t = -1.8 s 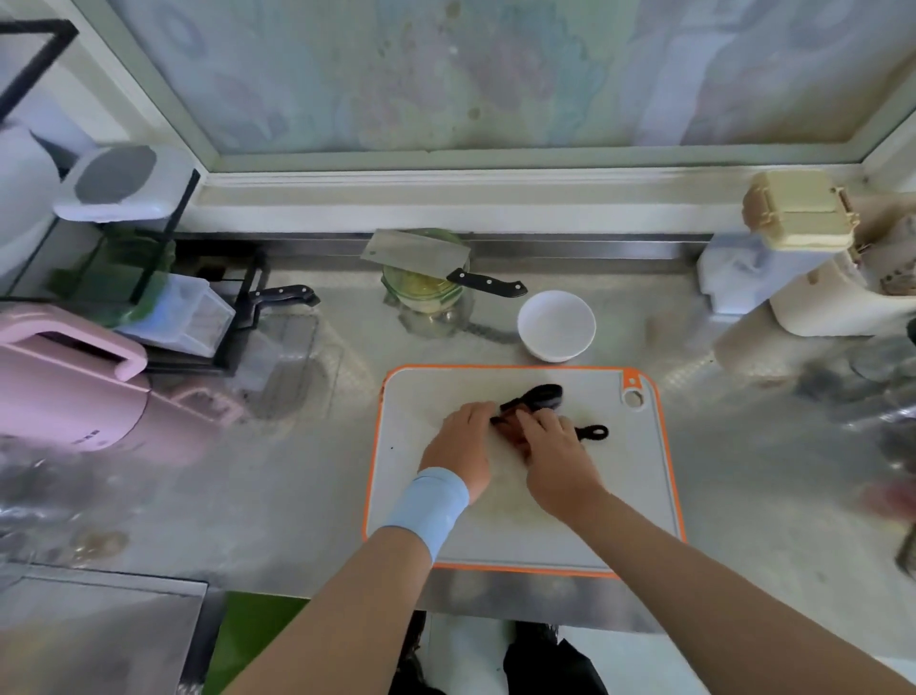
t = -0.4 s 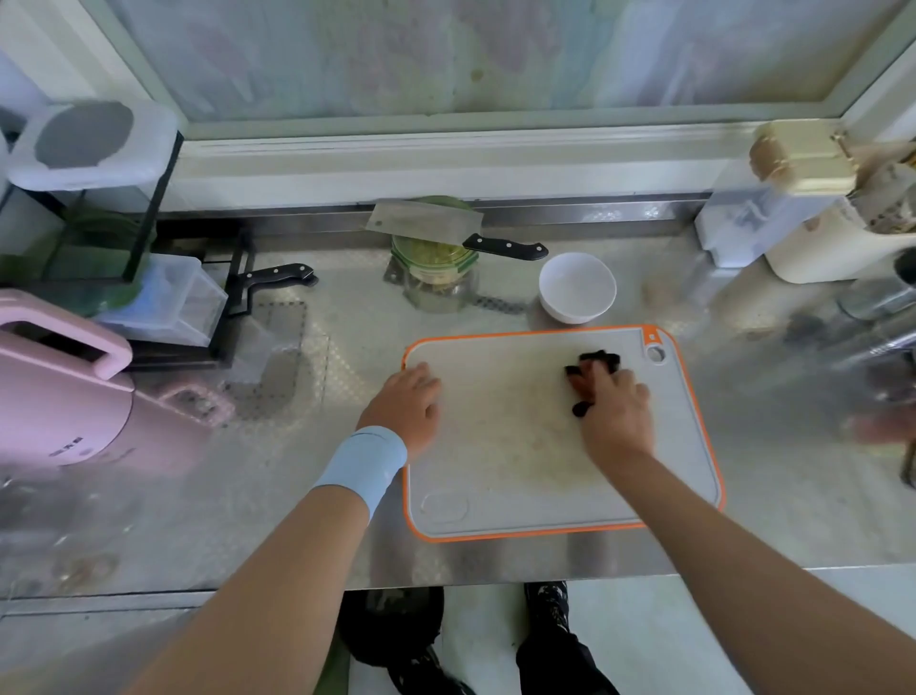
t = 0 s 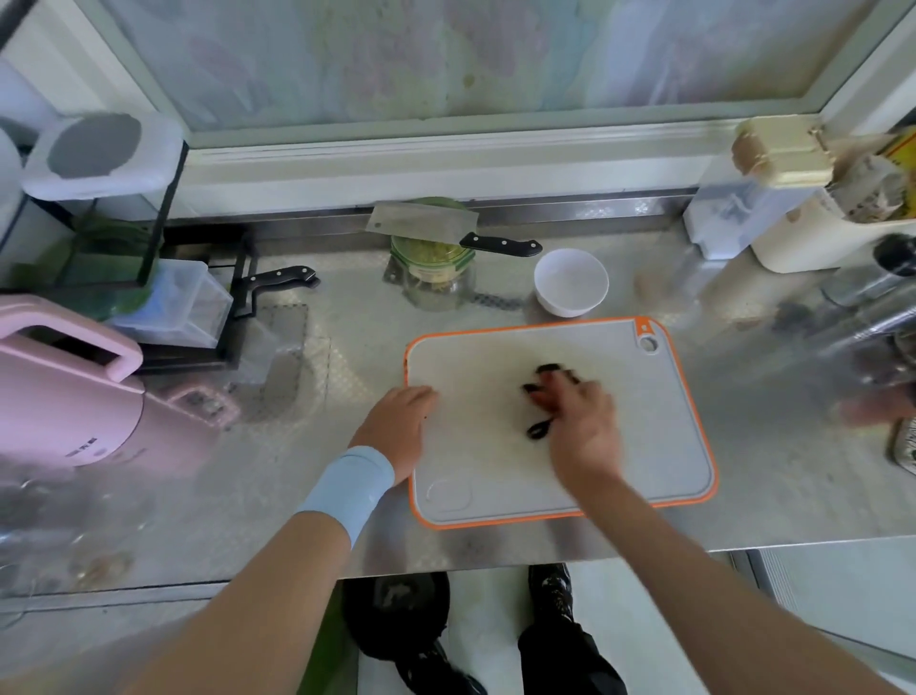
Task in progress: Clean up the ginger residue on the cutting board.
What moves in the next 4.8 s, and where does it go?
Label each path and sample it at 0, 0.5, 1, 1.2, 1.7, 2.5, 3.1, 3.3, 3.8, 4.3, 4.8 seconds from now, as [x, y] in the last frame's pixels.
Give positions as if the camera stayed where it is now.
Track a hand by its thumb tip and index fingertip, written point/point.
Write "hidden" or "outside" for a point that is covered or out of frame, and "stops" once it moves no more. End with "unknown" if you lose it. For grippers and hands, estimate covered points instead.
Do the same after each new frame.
orange and gray cloth with black trim: [547, 393] [469, 440] [431, 424] [467, 350] [365, 393] [394, 327] [372, 471] [330, 534] [313, 652] [300, 642] [333, 475]
left hand: [409, 415]/[431, 382] [408, 433]/[428, 395] [382, 412]/[408, 381] [370, 392]/[389, 366] [349, 400]/[359, 376] [346, 357]/[366, 343] [309, 501]/[342, 482] [292, 549]/[329, 528] [269, 653]/[291, 665] [235, 656]/[263, 635] [263, 500]/[311, 463]
right hand: [568, 422]/[555, 379] [486, 459]/[473, 417] [447, 440]/[426, 412] [484, 365]/[469, 337] [387, 406]/[363, 373] [392, 368]/[375, 353] [371, 528]/[359, 519] [345, 540]/[342, 515] [348, 635]/[344, 621] [343, 646]/[348, 626] [380, 462]/[357, 441]

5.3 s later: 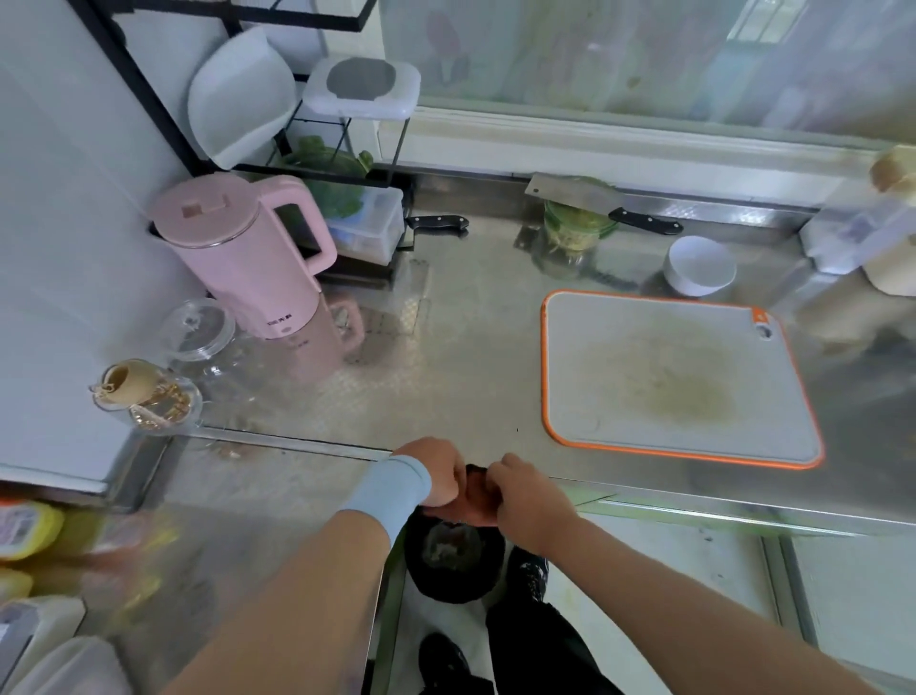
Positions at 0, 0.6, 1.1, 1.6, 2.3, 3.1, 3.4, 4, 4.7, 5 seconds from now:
orange and gray cloth with black trim: [474, 497] [603, 368] [753, 294] [726, 270] [632, 277] [618, 277] [644, 284] [530, 300] [518, 351] [524, 389]
small white bowl: [700, 265] [700, 265] [700, 265] [689, 226] [687, 219] stops
left hand: [443, 481]/[462, 496] [582, 336]/[599, 320] [617, 318]/[622, 293] [681, 278]/[694, 251] [625, 308]/[608, 268] [577, 315]/[581, 283] [572, 313]/[569, 276] [494, 298]/[506, 274] [504, 359]/[511, 353] [498, 380]/[516, 370]
right hand: [506, 506]/[494, 491] [599, 365]/[591, 341] [750, 319]/[744, 311] [735, 281]/[729, 271] [647, 303]/[635, 284] [639, 284]/[625, 266] [650, 301]/[643, 295] [548, 322]/[531, 307] [525, 376]/[506, 372] [558, 399]/[529, 380]

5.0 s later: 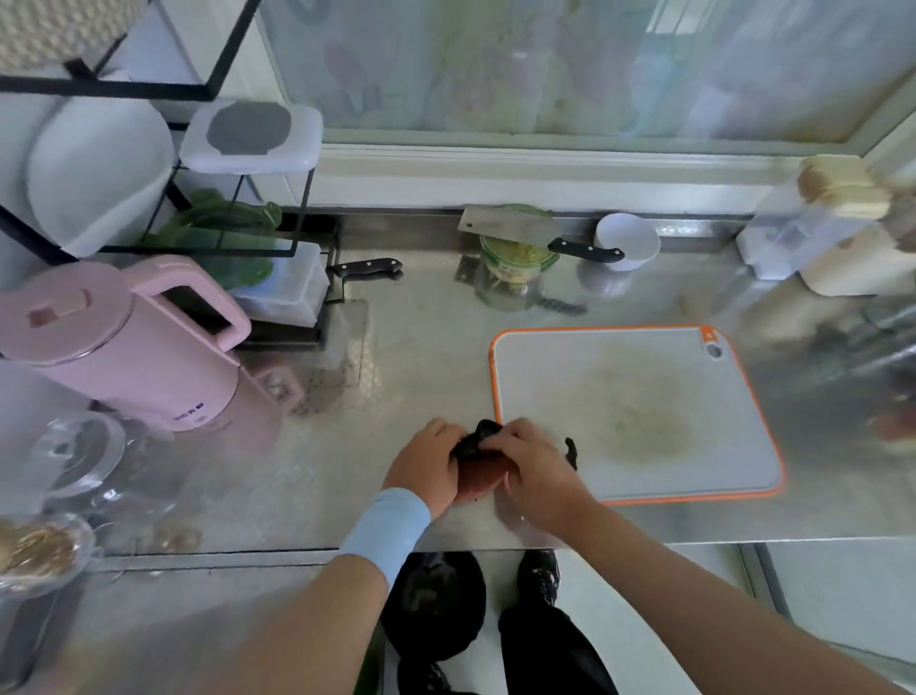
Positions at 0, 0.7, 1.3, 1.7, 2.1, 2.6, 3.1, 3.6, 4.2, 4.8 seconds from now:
orange and gray cloth with black trim: [479, 460] [423, 566] [472, 498] [439, 577] [437, 603] [514, 505] [714, 389] [642, 380] [602, 370] [570, 435]
left hand: [449, 452]/[469, 436] [393, 546]/[409, 557] [470, 551]/[467, 538] [410, 546]/[417, 562] [402, 543]/[407, 542] [494, 515]/[484, 516] [621, 388]/[643, 382] [594, 393]/[598, 340] [562, 377]/[571, 326] [532, 410]/[539, 387]
right hand: [516, 470]/[483, 448] [452, 586]/[442, 576] [492, 558]/[481, 545] [477, 562]/[467, 545] [465, 568]/[483, 577] [565, 453]/[559, 452] [736, 400]/[717, 367] [644, 404]/[619, 378] [583, 395]/[562, 374] [591, 464]/[566, 427]

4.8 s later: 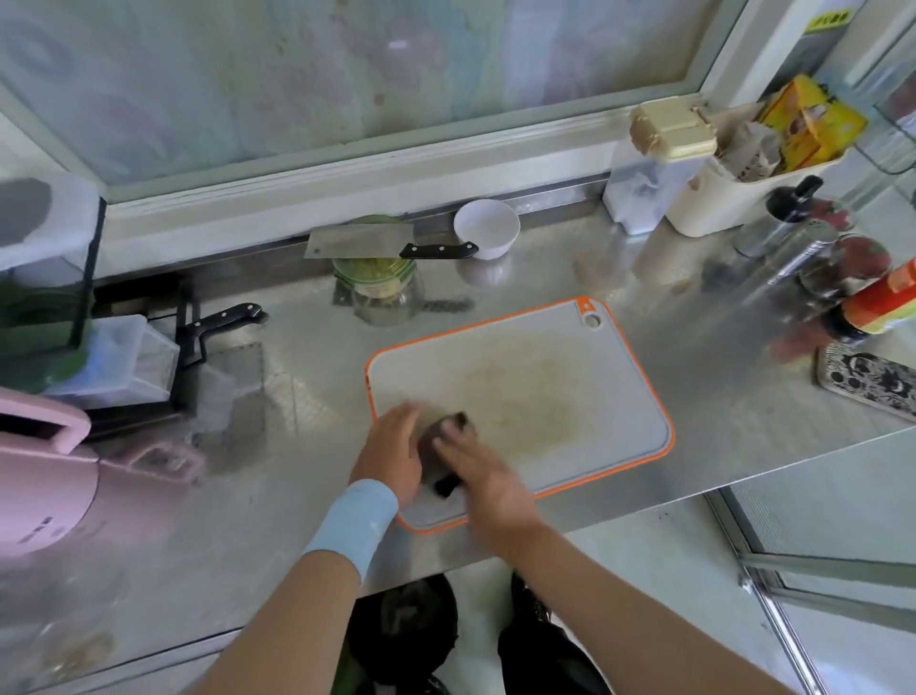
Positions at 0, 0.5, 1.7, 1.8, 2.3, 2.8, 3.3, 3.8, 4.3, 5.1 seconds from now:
orange and gray cloth with black trim: [442, 451] [385, 504] [357, 595] [348, 656] [309, 607] [38, 550] hidden hidden hidden hidden
left hand: [404, 433]/[414, 404] [348, 488]/[363, 457] [307, 626]/[334, 627] [304, 665]/[333, 661] [275, 640]/[282, 575] outside unknown
right hand: [466, 476]/[438, 443] [356, 561]/[333, 528] [352, 653]/[352, 641] [349, 692]/[346, 677] [302, 623]/[270, 595] [31, 530]/[27, 531] unknown

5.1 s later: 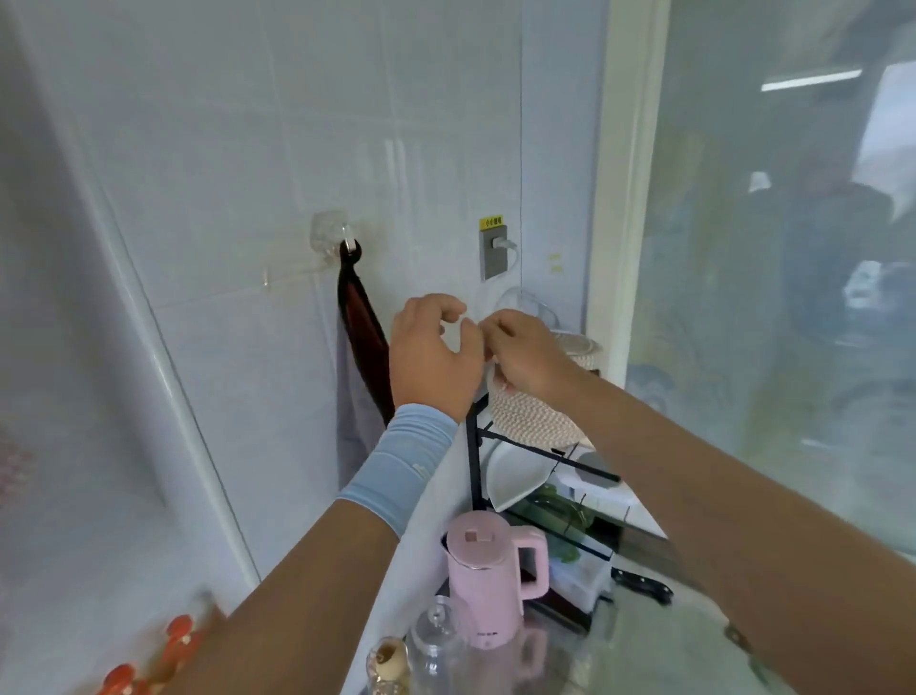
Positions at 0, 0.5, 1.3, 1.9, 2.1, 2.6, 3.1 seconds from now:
cleaver with black handle: [842, 656] [842, 656] [847, 642] outside outside outside outside
left hand: [465, 323]/[464, 311] [780, 551]/[789, 566] [837, 639]/[834, 622] outside outside outside/[868, 673] [823, 661]/[806, 650]
right hand: [482, 326]/[481, 348] [853, 605]/[846, 613] outside outside outside outside outside

